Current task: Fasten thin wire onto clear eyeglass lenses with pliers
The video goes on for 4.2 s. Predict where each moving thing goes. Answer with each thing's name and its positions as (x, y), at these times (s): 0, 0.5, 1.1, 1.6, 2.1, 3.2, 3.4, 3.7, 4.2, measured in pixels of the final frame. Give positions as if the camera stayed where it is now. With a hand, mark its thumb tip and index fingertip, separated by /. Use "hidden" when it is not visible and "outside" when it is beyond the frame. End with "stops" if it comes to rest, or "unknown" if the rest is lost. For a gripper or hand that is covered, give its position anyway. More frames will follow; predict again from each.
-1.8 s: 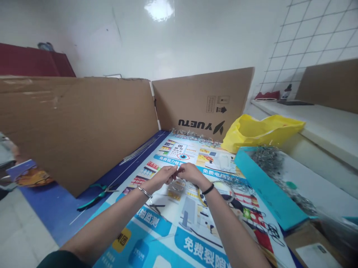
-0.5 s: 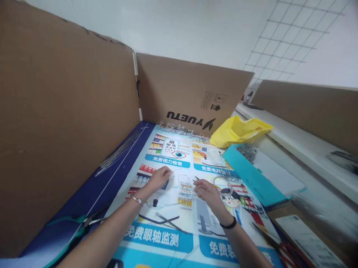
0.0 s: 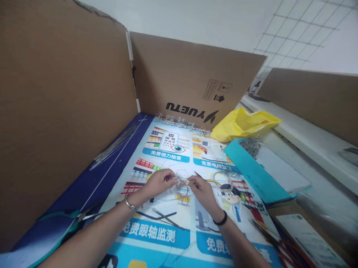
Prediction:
clear lens with thin wire frame: (182, 179) (176, 180) (170, 187) (171, 190) stops
left hand: (176, 180)/(175, 180) (170, 178)/(169, 179) (160, 179)/(162, 183) (159, 185)/(162, 186) (153, 188)/(160, 189) (154, 192)/(164, 194) (154, 192)/(167, 190) (156, 191)/(168, 189) (166, 187)/(173, 184)
right hand: (190, 183)/(188, 180) (182, 180)/(181, 179) (180, 185)/(175, 182) (185, 188)/(181, 182) (173, 211)/(169, 202) (171, 215)/(167, 205) stops

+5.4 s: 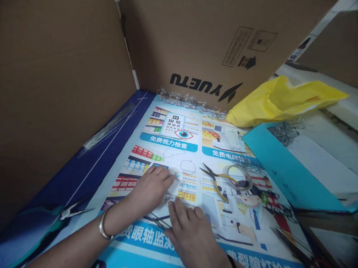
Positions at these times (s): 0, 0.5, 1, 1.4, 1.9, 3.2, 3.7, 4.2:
left hand: (166, 184)/(176, 179) (172, 192)/(182, 183) (176, 195)/(185, 188) (176, 192)/(186, 184) (169, 176)/(170, 177) (157, 177)/(160, 177) stops
right hand: (165, 229)/(169, 204) (165, 230)/(169, 205) (167, 229)/(170, 205) (167, 226)/(170, 204) (174, 221)/(171, 205) (184, 212)/(178, 203) (179, 217)/(176, 199) (176, 219)/(176, 201)

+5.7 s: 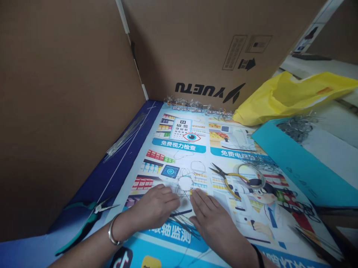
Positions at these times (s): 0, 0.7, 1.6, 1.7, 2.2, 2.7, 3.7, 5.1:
right hand: (189, 215)/(189, 198) (189, 215)/(189, 198) (189, 216)/(189, 197) (189, 216)/(189, 197) (189, 216)/(189, 197) (189, 217)/(189, 198) (190, 214)/(188, 198) (188, 180)/(185, 179)

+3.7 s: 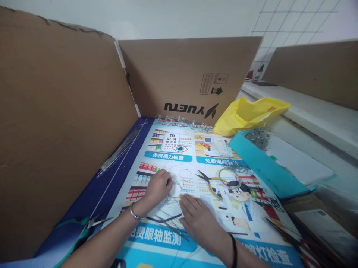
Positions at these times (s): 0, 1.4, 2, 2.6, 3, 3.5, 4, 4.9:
clear lens with thin wire frame: (175, 191) (172, 186) (160, 172) stops
yellow-handled needle-nose pliers: (211, 181) (211, 181) (209, 181) (215, 171) (205, 176) (185, 162) (175, 159) (175, 158)
left hand: (170, 181)/(170, 183) (170, 180)/(170, 178) (156, 166)/(158, 169) (153, 163)/(153, 167) stops
right hand: (180, 218)/(178, 204) (176, 184)/(174, 185) (211, 187)/(208, 179) (208, 171)/(206, 165) (198, 173)/(196, 171) (186, 159)/(186, 160) (175, 154)/(176, 155) (175, 154)/(176, 155)

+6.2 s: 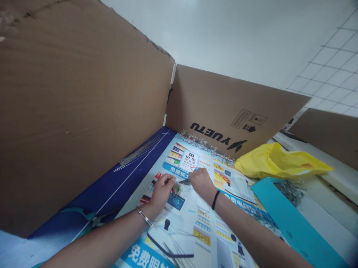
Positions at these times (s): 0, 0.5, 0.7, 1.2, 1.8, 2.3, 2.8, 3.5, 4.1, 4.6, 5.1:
clear lens with thin wire frame: (177, 188) (177, 186) (178, 186) (179, 187) (186, 198) (188, 205) (190, 204) (192, 211) stops
yellow-handled needle-nose pliers: (191, 181) (190, 179) (189, 180) (194, 179) (200, 189) (198, 197) (211, 197) (211, 202) (206, 207) stops
left hand: (177, 177)/(175, 182) (177, 177)/(176, 181) (177, 177)/(176, 181) (179, 180)/(177, 183) (185, 191)/(184, 195) (186, 194)/(186, 199) (188, 196)/(186, 199) (190, 200)/(188, 202) (191, 207)/(190, 206) stops
right hand: (195, 177)/(194, 179) (193, 175)/(192, 177) (193, 176)/(192, 178) (198, 178)/(198, 179) (200, 187)/(201, 190) (192, 195)/(192, 200) (204, 194)/(203, 199) (211, 201)/(206, 199) (206, 202)/(202, 203) stops

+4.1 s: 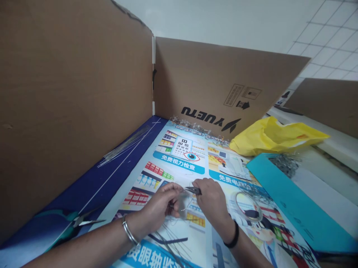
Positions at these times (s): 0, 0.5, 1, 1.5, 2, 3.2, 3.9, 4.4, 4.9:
left hand: (182, 193)/(181, 192) (184, 193)/(182, 195) (182, 193)/(182, 194) (183, 192)/(182, 196) (182, 191)/(182, 196) (184, 196)/(181, 197) (185, 198)/(179, 200) (181, 192)/(175, 195) (179, 192)/(175, 193)

